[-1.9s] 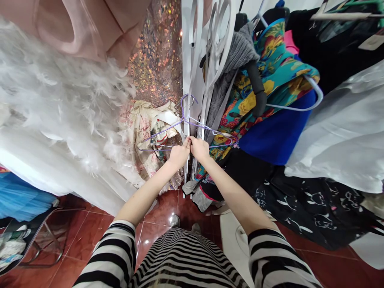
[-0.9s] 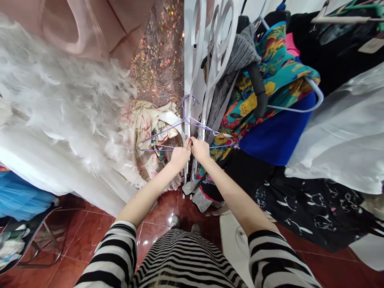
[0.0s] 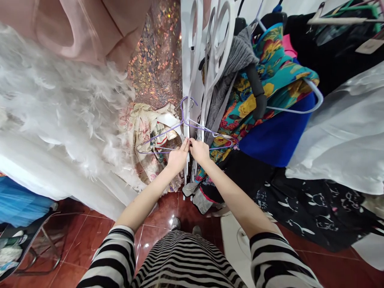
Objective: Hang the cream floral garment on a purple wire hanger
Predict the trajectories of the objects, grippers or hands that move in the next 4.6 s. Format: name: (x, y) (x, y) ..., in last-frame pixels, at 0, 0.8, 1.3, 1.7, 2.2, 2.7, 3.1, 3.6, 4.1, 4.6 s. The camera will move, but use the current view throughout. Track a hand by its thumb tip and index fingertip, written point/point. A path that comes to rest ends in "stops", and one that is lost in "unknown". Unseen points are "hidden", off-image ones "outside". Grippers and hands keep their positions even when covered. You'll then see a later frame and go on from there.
left hand: (181, 154)/(188, 141) (177, 158)/(183, 148) (166, 158)/(171, 151) (162, 156)/(164, 158) (167, 165)/(169, 167) (164, 179)/(170, 175) (165, 190)/(170, 182) (173, 195)/(177, 182) (172, 196)/(176, 183) (175, 192)/(173, 199)
right hand: (190, 146)/(187, 143) (187, 147)/(188, 144) (187, 147)/(187, 144) (186, 148)/(186, 145) (192, 160)/(186, 158) (201, 174)/(194, 177) (203, 184)/(195, 182) (202, 189)/(194, 187) (200, 185)/(193, 185) (198, 187)/(190, 188)

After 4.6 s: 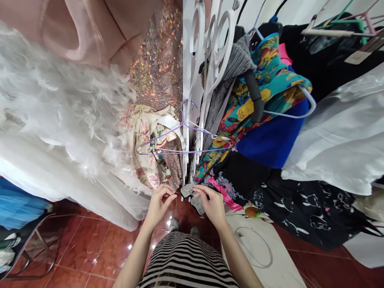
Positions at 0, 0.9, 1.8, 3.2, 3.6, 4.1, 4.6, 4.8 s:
left hand: (175, 193)/(173, 200) (173, 194)/(176, 192) (177, 197)/(175, 200) (176, 195)/(173, 203) (173, 193)/(170, 205) (172, 193)/(173, 199) (169, 194)/(168, 202) (168, 194)/(166, 206)
right hand: (198, 188)/(190, 189) (195, 189)/(193, 185) (192, 193)/(187, 188) (187, 194)/(183, 190) (183, 199)/(181, 192) (187, 196)/(183, 197) (191, 193)/(187, 201) (189, 195)/(188, 203)

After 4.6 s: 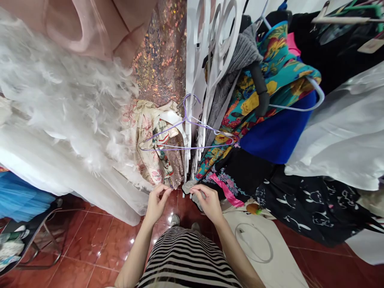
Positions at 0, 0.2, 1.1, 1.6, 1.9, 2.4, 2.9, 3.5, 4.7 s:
left hand: (172, 187)/(171, 196) (171, 187)/(168, 200) (175, 191)/(168, 202) (171, 190)/(167, 203) (171, 190)/(170, 198) (174, 189)/(169, 200) (176, 190)/(170, 200) (178, 193)/(177, 197) (179, 192)/(177, 195)
right hand: (193, 187)/(189, 195) (191, 189)/(190, 197) (191, 190)/(190, 198) (192, 190)/(192, 199) (193, 190)/(189, 198) (196, 191)/(195, 201) (192, 193)/(188, 190) (188, 195)/(186, 191) (192, 189)/(187, 188)

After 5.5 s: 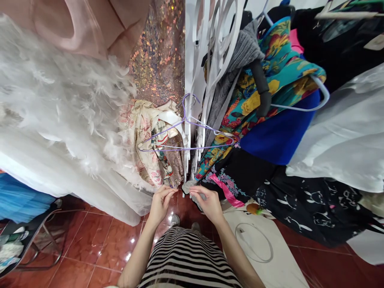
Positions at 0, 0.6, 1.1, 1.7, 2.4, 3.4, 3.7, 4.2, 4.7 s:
left hand: (175, 191)/(179, 193) (175, 192)/(178, 195) (175, 196)/(176, 191) (172, 193)/(175, 194) (161, 198)/(163, 202) (155, 192)/(160, 193) (158, 192)/(162, 194) (163, 188)/(167, 190) (164, 185)/(167, 182)
right hand: (190, 190)/(186, 191) (191, 189)/(188, 190) (187, 193)/(187, 190) (184, 195)/(184, 191) (173, 196)/(170, 193) (166, 186)/(163, 186) (167, 185)/(165, 184) (166, 180)/(168, 189) (166, 179)/(165, 185)

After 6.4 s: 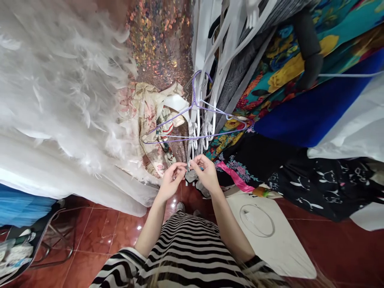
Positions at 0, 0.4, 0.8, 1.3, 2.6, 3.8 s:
left hand: (186, 170)/(187, 167) (193, 167)/(192, 162) (190, 168)/(189, 162) (183, 160)/(178, 165) (147, 119)/(147, 117) (148, 113)/(142, 104)
right hand: (187, 160)/(194, 165) (205, 157)/(206, 161) (206, 155)/(200, 161) (200, 156)/(205, 160) (202, 167)/(204, 170) (205, 178)/(206, 178)

